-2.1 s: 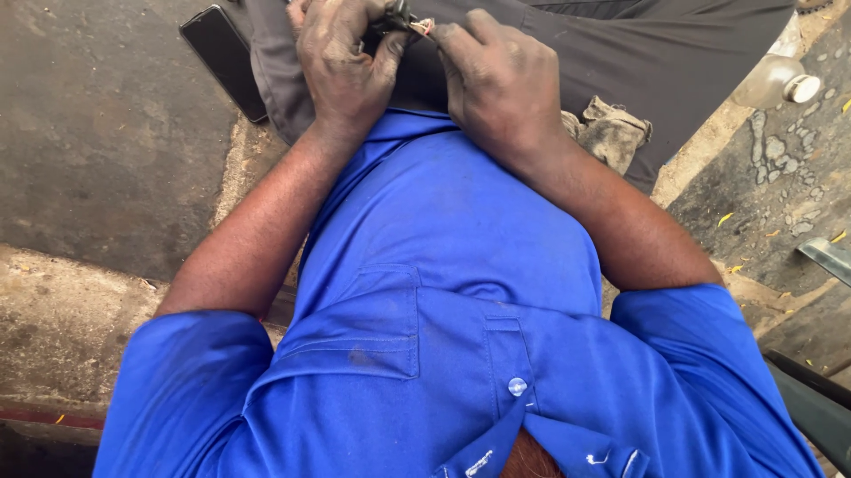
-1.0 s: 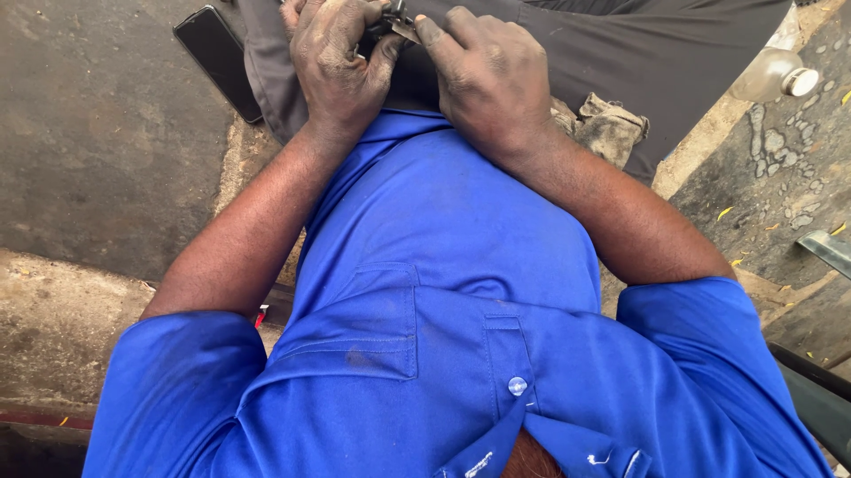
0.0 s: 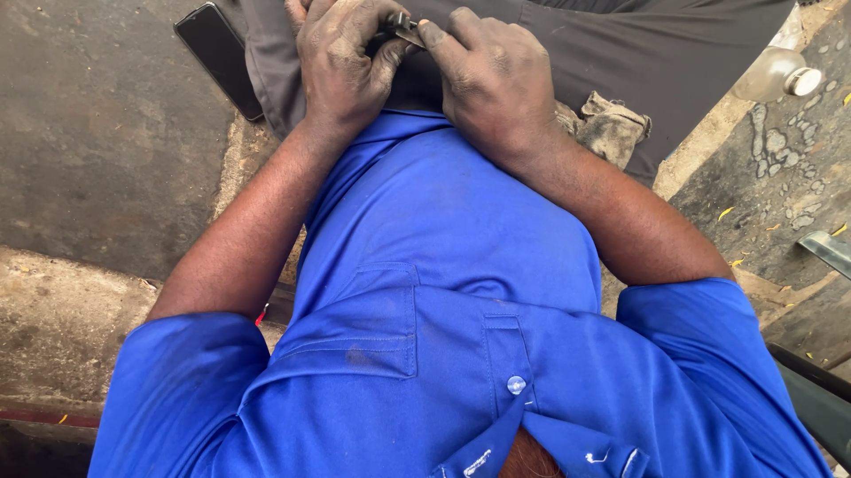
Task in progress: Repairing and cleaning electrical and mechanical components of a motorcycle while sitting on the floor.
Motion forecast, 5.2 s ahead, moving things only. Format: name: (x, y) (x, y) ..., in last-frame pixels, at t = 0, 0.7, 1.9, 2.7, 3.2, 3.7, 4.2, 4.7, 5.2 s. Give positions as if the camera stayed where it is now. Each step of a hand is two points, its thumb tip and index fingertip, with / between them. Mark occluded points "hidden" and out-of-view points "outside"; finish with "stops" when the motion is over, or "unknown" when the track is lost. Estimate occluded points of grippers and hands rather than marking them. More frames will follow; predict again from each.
right hand: (449, 47)/(424, 22) (454, 51)/(427, 23) (455, 52)/(428, 29) (453, 52)/(428, 33) (449, 59)/(426, 36) (451, 59)/(425, 38) (456, 62)/(434, 44) (452, 62)/(428, 40) (459, 64)/(434, 41)

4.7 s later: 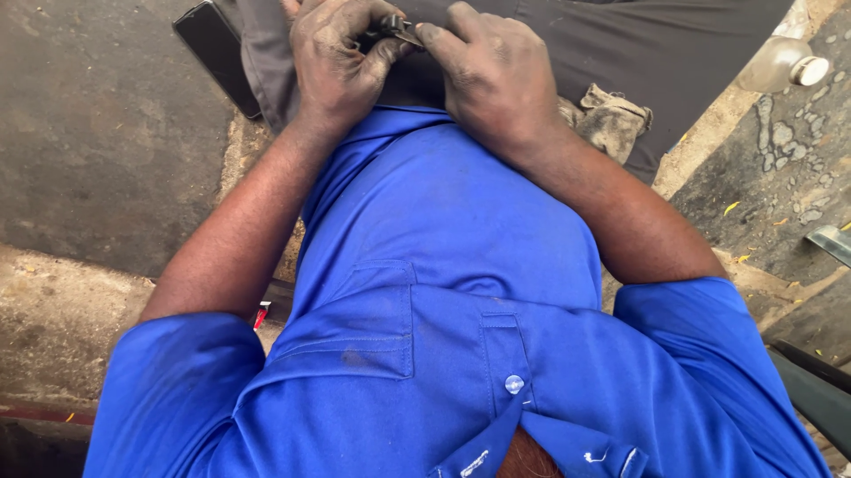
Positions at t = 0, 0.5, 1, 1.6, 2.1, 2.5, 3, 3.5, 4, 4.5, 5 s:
flat metal scraping blade: (411, 37) (412, 39) (413, 45) (415, 30) (423, 23) (412, 33) (406, 38) (404, 43) (398, 39) (399, 36) (406, 41)
right hand: (449, 54)/(425, 31) (457, 55)/(431, 32) (449, 58)/(434, 41) (447, 43)/(432, 39) (450, 36)/(445, 24) (450, 39)/(435, 33) (439, 44)/(423, 34) (445, 47)/(423, 40) (450, 50)/(422, 29) (450, 49)/(422, 32) (458, 56)/(428, 40)

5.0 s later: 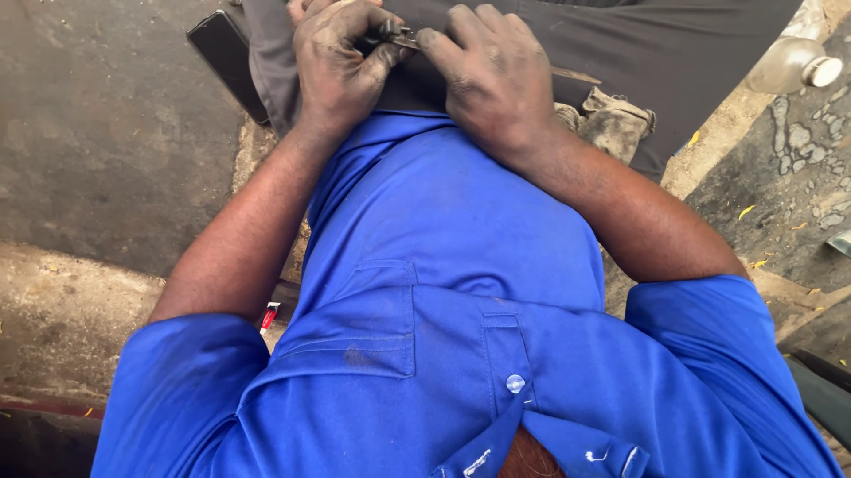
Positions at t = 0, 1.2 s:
small black switch with wires: (390, 31) (427, 122)
flat metal scraping blade: (407, 42) (458, 101)
left hand: (409, 44)/(391, 37) (443, 174)/(437, 117)
right hand: (458, 57)/(429, 42) (440, 141)/(451, 113)

